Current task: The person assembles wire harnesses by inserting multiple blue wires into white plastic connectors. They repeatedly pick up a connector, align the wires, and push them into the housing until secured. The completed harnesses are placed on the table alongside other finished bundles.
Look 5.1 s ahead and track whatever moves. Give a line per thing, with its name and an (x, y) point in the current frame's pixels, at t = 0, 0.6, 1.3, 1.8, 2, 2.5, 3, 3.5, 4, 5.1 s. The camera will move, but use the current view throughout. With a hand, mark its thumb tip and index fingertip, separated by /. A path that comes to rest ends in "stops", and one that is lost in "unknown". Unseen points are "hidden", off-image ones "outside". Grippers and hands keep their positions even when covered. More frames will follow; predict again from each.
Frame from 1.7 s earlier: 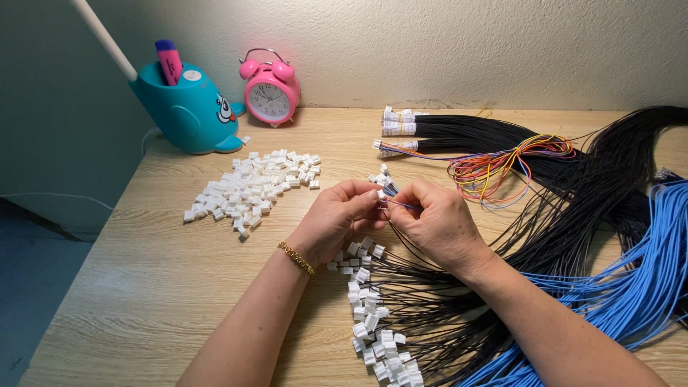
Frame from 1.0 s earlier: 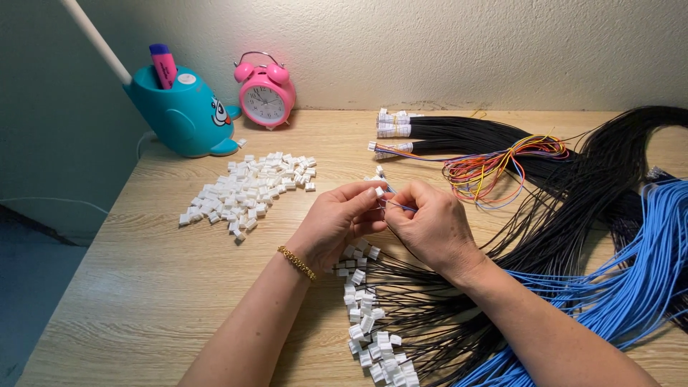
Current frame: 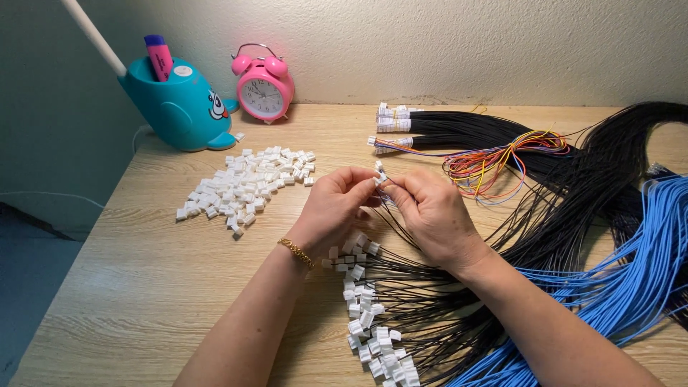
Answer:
white connector with black wires: (361, 240) (360, 237) (358, 234) (376, 198) (377, 193) (377, 194) (378, 195) (382, 194) (382, 200) (368, 208)
few blue wires: (391, 190) (395, 198) (392, 197) (393, 196) (395, 198) (396, 200) (398, 201) (398, 203) hidden hidden
left hand: (375, 182)/(379, 179) (364, 246)/(367, 230) (366, 245)/(366, 237) (377, 199)/(378, 196) (375, 194)/(375, 183) (371, 191)/(378, 186) (374, 190)/(379, 186) (379, 192)/(380, 188) (386, 210)/(384, 205) (337, 191)/(359, 194)
right hand: (389, 183)/(380, 188) (401, 199)/(387, 197) (397, 197)/(393, 196) (395, 196)/(394, 196) (394, 204)/(397, 206) (396, 204)/(397, 205) (394, 204)/(397, 204) (390, 202)/(393, 204) (419, 238)/(414, 240) (483, 369)/(476, 368)

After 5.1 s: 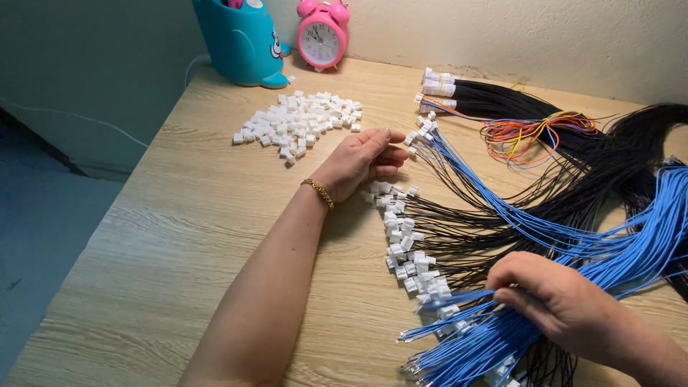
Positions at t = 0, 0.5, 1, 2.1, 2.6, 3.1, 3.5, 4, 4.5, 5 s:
white connector with black wires: (413, 192) (413, 192) (413, 192) (413, 192) (413, 192) (413, 192) (413, 190) (421, 164) (429, 157) (432, 160)
small bunch of blue wires: (471, 297) (467, 181) (454, 175) (436, 161) (443, 157) (466, 148) (471, 148) (465, 157) (462, 156) (454, 155)
left hand: (388, 132)/(404, 141) (412, 130)/(420, 121) (446, 169)/(450, 150) (419, 147)/(424, 145) (424, 150)/(423, 150) (429, 154)/(428, 158) (420, 195)/(422, 180) (421, 164)/(423, 163) (426, 155)/(429, 153) (428, 158)/(431, 153)
right hand: (500, 295)/(493, 295) (492, 186)/(477, 201) (466, 188)/(465, 203) (436, 161)/(434, 170) (437, 161)/(436, 165) (445, 154)/(449, 155) (450, 155)/(450, 157) (447, 161)/(448, 164) (444, 164)/(446, 164) (440, 164)/(449, 163)

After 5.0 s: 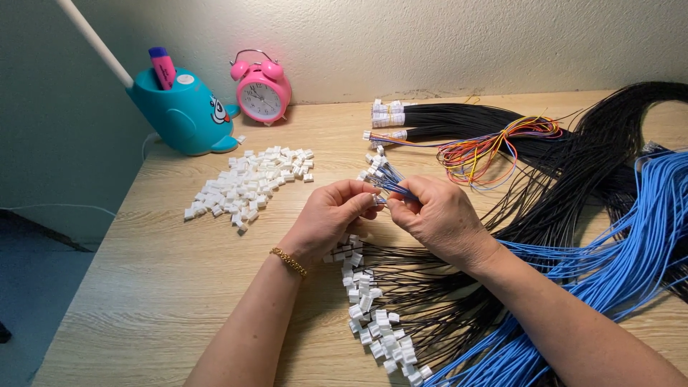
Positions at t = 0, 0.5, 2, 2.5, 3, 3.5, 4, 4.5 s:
left hand: (375, 198)/(379, 190) (371, 193)/(374, 186) (378, 198)/(380, 190) (370, 193)/(377, 185) (368, 188)/(374, 179) (370, 186)/(374, 177) (372, 188)/(376, 179) (379, 190)/(381, 179)
right hand: (388, 202)/(398, 198) (395, 182)/(389, 187) (385, 194)/(390, 216) (390, 196)/(393, 198) (391, 191)/(392, 196) (392, 185)/(395, 188) (394, 191)/(401, 197) (393, 195)/(399, 198)

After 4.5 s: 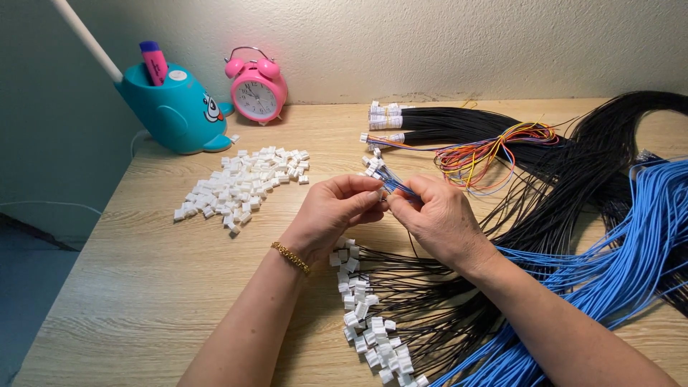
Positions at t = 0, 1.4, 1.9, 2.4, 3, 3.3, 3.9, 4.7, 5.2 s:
white connector with black wires: (384, 196) (362, 196) hidden hidden hidden hidden hidden hidden hidden
white connector with black wires: hidden (356, 255) (364, 226) (368, 217) (371, 212) (372, 212) (371, 211) (382, 196) hidden
small bunch of blue wires: (401, 189) (392, 199) (395, 201) (389, 202) (400, 210) (401, 208) (393, 206) (405, 192) (397, 190)
left hand: (379, 195)/(380, 184) (363, 264)/(357, 254) (371, 230)/(368, 230) (371, 212)/(374, 210) (368, 206)/(375, 204) (371, 205)/(378, 204) (372, 204)/(378, 204) (372, 197)/(372, 197) (374, 201)/(379, 192)
right hand: (393, 200)/(399, 203) (389, 202)/(388, 213) (387, 217)/(388, 218) (387, 216)/(385, 218) (388, 221)/(392, 225) (388, 218)/(394, 221) (384, 216)/(391, 217) (394, 200)/(395, 201) (392, 194)/(388, 201)

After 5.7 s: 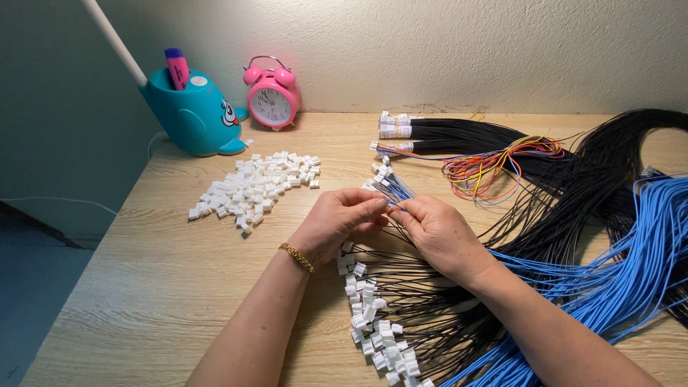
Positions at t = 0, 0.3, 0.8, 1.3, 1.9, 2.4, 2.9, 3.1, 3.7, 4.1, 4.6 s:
small bunch of blue wires: (396, 204) (394, 206) (411, 200) (408, 201) (402, 201) (403, 201) (401, 203) (399, 202) (385, 212) (398, 200) (391, 207)
left hand: (386, 203)/(386, 198) (382, 197)/(386, 201) (377, 204)/(386, 198) (372, 204)/(381, 195) (376, 206)/(382, 195) (377, 209)/(383, 197) (382, 210)/(388, 199) (378, 208)/(382, 197) (374, 204)/(374, 189) (353, 255)/(355, 243) (352, 250)/(354, 234)
right hand: (394, 211)/(389, 218) (392, 214)/(389, 225) (397, 204)/(399, 209) (395, 211)/(397, 216) (399, 211)/(403, 218) (397, 211)/(402, 219) (393, 211)/(396, 219) (391, 209)/(391, 214) (379, 219)/(377, 230) (399, 207)/(399, 210) (392, 212)/(393, 217)

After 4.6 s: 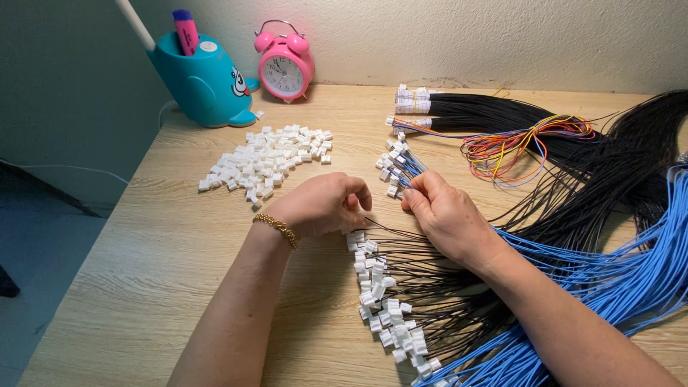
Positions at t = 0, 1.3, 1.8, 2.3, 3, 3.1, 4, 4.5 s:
white connector with black wires: (358, 216) (393, 191) (390, 186) (390, 187) (395, 191) (396, 191) (388, 194) (396, 193)
white connector with black wires: hidden hidden hidden hidden hidden hidden (346, 222) (360, 195)
small bunch of blue wires: (407, 185) (406, 191) (415, 187) (419, 189) (420, 193) (418, 193) (398, 186) (406, 186)
left hand: (365, 227)/(367, 211) (393, 190)/(393, 190) (386, 180)/(391, 181) (387, 178)/(392, 180) (393, 182)/(393, 184) (393, 181)/(393, 183) (343, 231)/(352, 213) (360, 204)/(363, 193)
right hand: (408, 190)/(408, 195) (404, 191)/(401, 193) (408, 192)/(408, 194) (410, 194)/(414, 197) (404, 197)/(407, 202) (404, 196)/(405, 201) (401, 193)/(389, 185) (402, 195)/(398, 195)

